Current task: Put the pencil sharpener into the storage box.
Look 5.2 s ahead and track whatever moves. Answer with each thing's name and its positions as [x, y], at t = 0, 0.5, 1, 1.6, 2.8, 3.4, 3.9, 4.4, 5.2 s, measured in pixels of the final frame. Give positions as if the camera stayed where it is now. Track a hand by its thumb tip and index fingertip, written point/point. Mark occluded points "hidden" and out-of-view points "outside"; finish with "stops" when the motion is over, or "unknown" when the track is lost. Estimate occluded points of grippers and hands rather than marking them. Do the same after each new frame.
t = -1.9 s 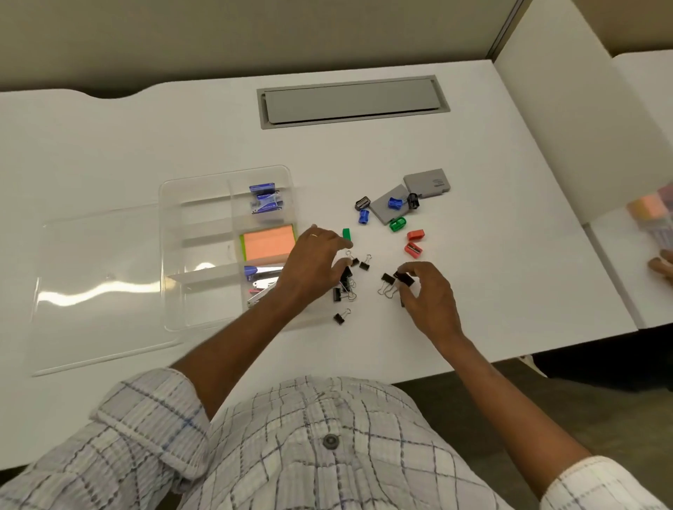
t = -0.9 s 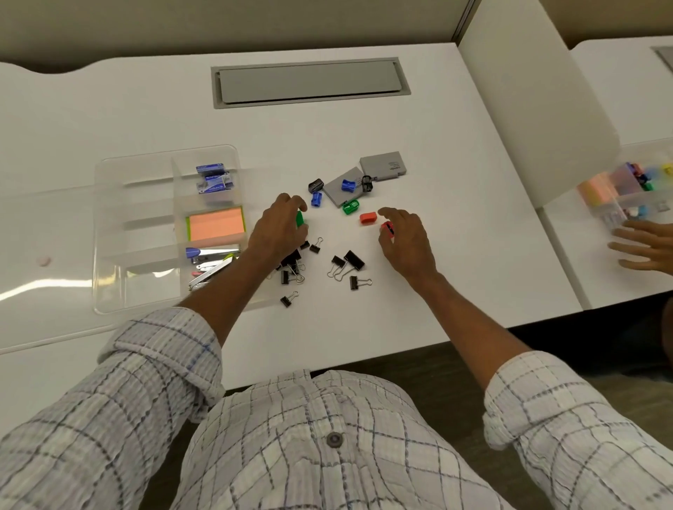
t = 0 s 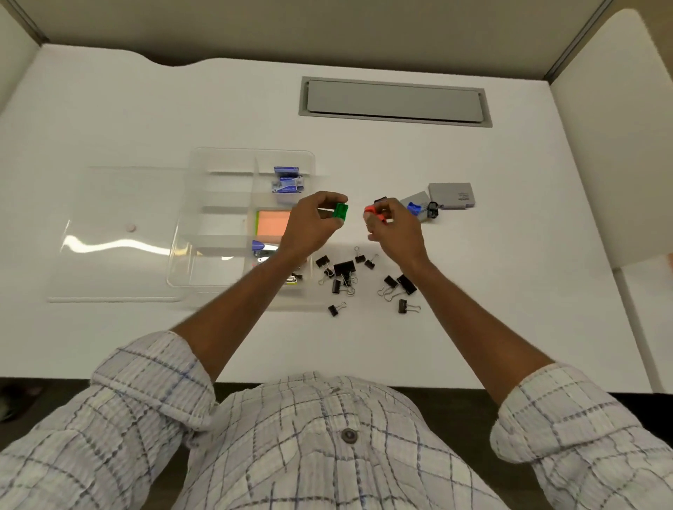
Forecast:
green pencil sharpener: [341, 211] [229, 172] [224, 174] stops
red pencil sharpeners: [373, 213] [262, 180] [241, 178] stops
blue pencil sharpener: [379, 216] [379, 216] [379, 216] [379, 216] [376, 219] [375, 193] [376, 203] [362, 197] [217, 172]
black pencil sharpener: [381, 201] [381, 201] [381, 201] [381, 201] [381, 201] [384, 201] [381, 205] [370, 199] [225, 175]
green pencil sharpener: [411, 230] [411, 230] [411, 230] [411, 230] [426, 238] [430, 222] [438, 223] [398, 204] [249, 175]
black pencil sharpener: [432, 209] [432, 209] [432, 209] [432, 209] [432, 209] [424, 212] [429, 216] [433, 224] [433, 224]
left hand: [336, 222]/[340, 200] [226, 183]/[219, 160] [201, 167]/[210, 153] [278, 176]/[283, 165] [392, 224]/[383, 217] [385, 196]/[381, 186] [384, 209]/[384, 195] [372, 201]/[369, 187] [221, 179]/[216, 159]
right hand: [364, 212]/[367, 211] [252, 174]/[253, 174] [247, 174]/[231, 154] [306, 185]/[300, 175] [424, 240]/[431, 225] [428, 223]/[430, 206] [436, 225]/[447, 197] [390, 209]/[395, 189] [242, 182]/[242, 157]

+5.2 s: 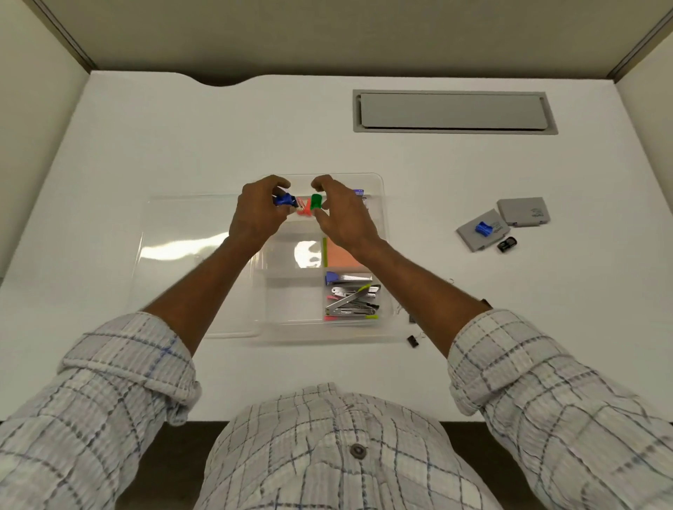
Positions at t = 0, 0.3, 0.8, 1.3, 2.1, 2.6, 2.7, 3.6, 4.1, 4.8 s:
blue pencil sharpener: [283, 200] [291, 212] stops
black pencil sharpener: [291, 202] [286, 207] [277, 215] stops
green pencil sharpener: [317, 201] [310, 213] stops
blue pencil sharpener: [484, 228] [484, 228] [484, 228] [484, 228] [485, 235] [466, 234] [453, 227] [297, 196] hidden hidden
black pencil sharpener: [507, 244] [507, 244] [507, 244] [507, 244] [502, 248] [489, 245] [474, 237] [316, 198] [315, 211] [315, 211]
left hand: [294, 210]/[286, 188] [285, 203]/[287, 185] [368, 207]/[372, 193] [470, 228]/[475, 213] [480, 241]/[490, 229] [466, 240]/[470, 223] [454, 236]/[458, 214] [293, 206]/[294, 181] [299, 202]/[304, 185] [412, 259]/[419, 245]
right hand: [318, 213]/[316, 187] [337, 210]/[331, 190] [416, 230]/[417, 215] [506, 258]/[513, 239] [508, 258]/[513, 249] [491, 253]/[500, 240] [479, 246]/[489, 231] [317, 211]/[313, 190] [349, 217]/[342, 199] [462, 278]/[461, 263]

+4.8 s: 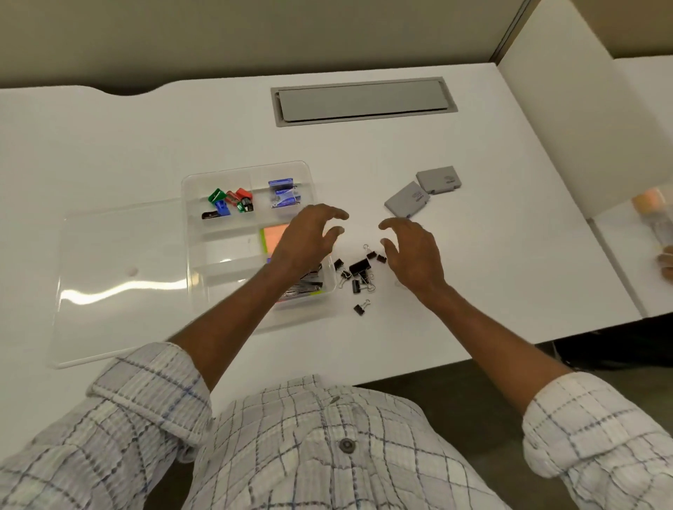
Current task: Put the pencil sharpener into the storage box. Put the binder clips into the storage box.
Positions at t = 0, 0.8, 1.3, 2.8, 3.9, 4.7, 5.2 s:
large black binder clip: [360, 267] [370, 262] [376, 258] [326, 228] [216, 234] [226, 231] [230, 230]
large black binder clip: [417, 269] [412, 268] [422, 250] [391, 256] [260, 230] [247, 247] [247, 247]
left hand: [342, 230]/[347, 218] [372, 268]/[371, 260] [387, 266]/[385, 250] [332, 222]/[328, 214] [208, 219]/[210, 213] [224, 239]/[218, 216] [213, 229]/[212, 212]
right hand: [391, 242]/[387, 229] [411, 275]/[410, 269] [423, 258]/[418, 247] [385, 267]/[389, 252] [243, 213]/[241, 216] [231, 231]/[231, 218] [257, 211]/[252, 207]

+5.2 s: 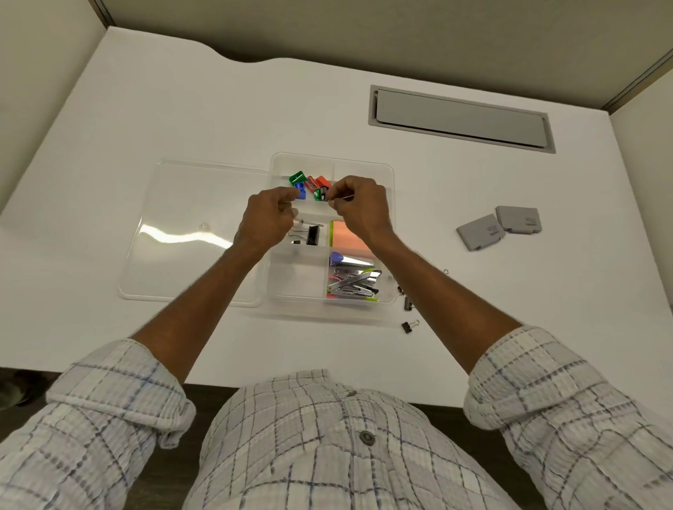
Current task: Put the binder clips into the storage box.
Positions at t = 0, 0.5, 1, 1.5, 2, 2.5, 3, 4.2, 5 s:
bunch of small black binder clips: [430, 280] [430, 280] [433, 286] [470, 284] [482, 289] [459, 278] [367, 229] hidden [309, 238]
small black binder clip: [408, 304] [408, 304] [417, 302] [426, 300] [435, 298] [436, 272] [343, 230] hidden hidden
left hand: [293, 210]/[295, 194] [367, 226]/[372, 219] [423, 286]/[433, 273] [416, 316]/[419, 296] [430, 294]/[441, 286] [432, 267]/[435, 256] [338, 226]/[336, 214] [312, 215]/[316, 210] [433, 316]/[438, 306]
right hand: [340, 205]/[336, 200] [435, 262]/[431, 247] [438, 301]/[433, 284] [471, 289]/[467, 283] [484, 276]/[478, 278] [474, 258]/[457, 269] [377, 206]/[361, 218] [461, 269]/[452, 255] [475, 331]/[470, 317]

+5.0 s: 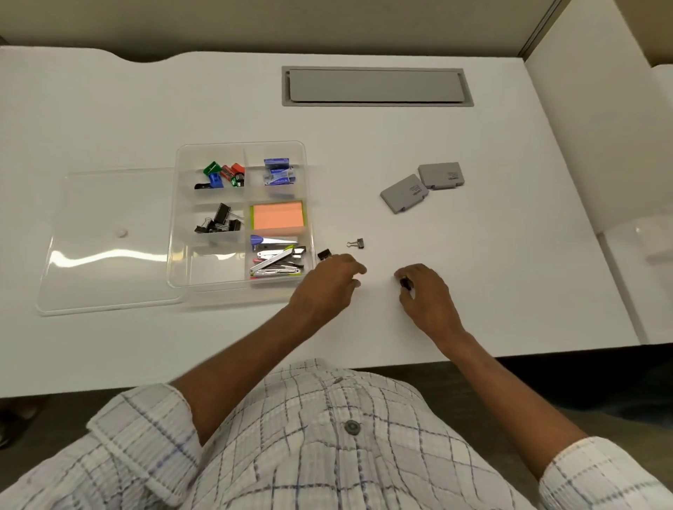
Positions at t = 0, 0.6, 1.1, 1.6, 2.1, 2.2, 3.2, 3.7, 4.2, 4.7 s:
small black binder clip: [406, 283] [365, 249] [400, 268] [409, 280] [425, 276] [434, 273] [271, 204] hidden hidden hidden
small black binder clip: [347, 284] [351, 279] [362, 267] [373, 255] [359, 246] [359, 245] [248, 210] hidden hidden hidden
pair of small black binder clips: [324, 254] [324, 254] [324, 254] [324, 254] [324, 254] [324, 254] [324, 254] [324, 254] [324, 254] [362, 262]
small black binder clip: [360, 243] [355, 242] [377, 264] [386, 277] [379, 270] [379, 270] [379, 270] [379, 270] [379, 270] [402, 277]
left hand: [354, 281]/[361, 270] [342, 288]/[349, 275] [332, 262]/[342, 261] [365, 258]/[376, 247] [355, 249]/[363, 240] [357, 250]/[365, 241] [243, 199]/[245, 192] [200, 180]/[215, 176] [338, 230]/[344, 216] [350, 270]/[351, 260]
right hand: [405, 290]/[398, 277] [373, 253]/[356, 237] [397, 271]/[393, 267] [411, 285]/[408, 276] [420, 279]/[412, 266] [425, 274]/[418, 261] [276, 202]/[263, 193] [275, 198]/[262, 183] [390, 246]/[383, 236] [411, 278]/[406, 273]

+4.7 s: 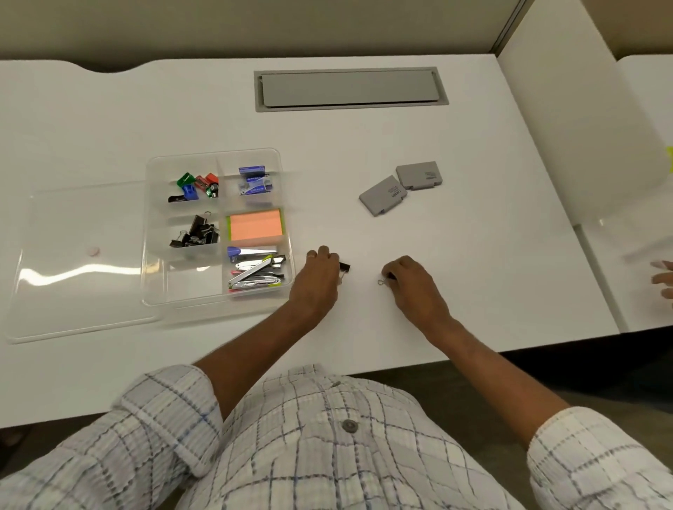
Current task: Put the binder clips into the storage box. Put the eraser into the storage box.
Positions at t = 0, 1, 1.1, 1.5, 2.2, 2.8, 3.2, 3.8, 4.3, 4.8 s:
pair of small black binder clips: [343, 268] [333, 257] [321, 251] [211, 228] hidden hidden hidden hidden hidden hidden
small black binder clip: [389, 277] [358, 259] [355, 250] [276, 224] hidden hidden hidden hidden hidden hidden
flat grey plastic case: [383, 196] [383, 196] [383, 196] [383, 196] [383, 196] [383, 196] [381, 196] [376, 212] [368, 209] [281, 215]
left hand: [332, 276]/[332, 266] [337, 256]/[335, 253] [326, 247]/[324, 246] [214, 216]/[215, 213] [167, 200]/[174, 194] [299, 206]/[303, 197] [353, 215]/[354, 205] [363, 217]/[353, 208] [351, 209]/[341, 196] [252, 217]/[246, 194]
right hand: [393, 281]/[388, 276] [349, 263]/[355, 257] [340, 253]/[346, 247] [240, 229]/[244, 220] [210, 207]/[208, 201] [329, 213]/[328, 200] [395, 216]/[392, 197] [398, 217]/[398, 202] [388, 214]/[393, 206] [309, 212]/[312, 206]

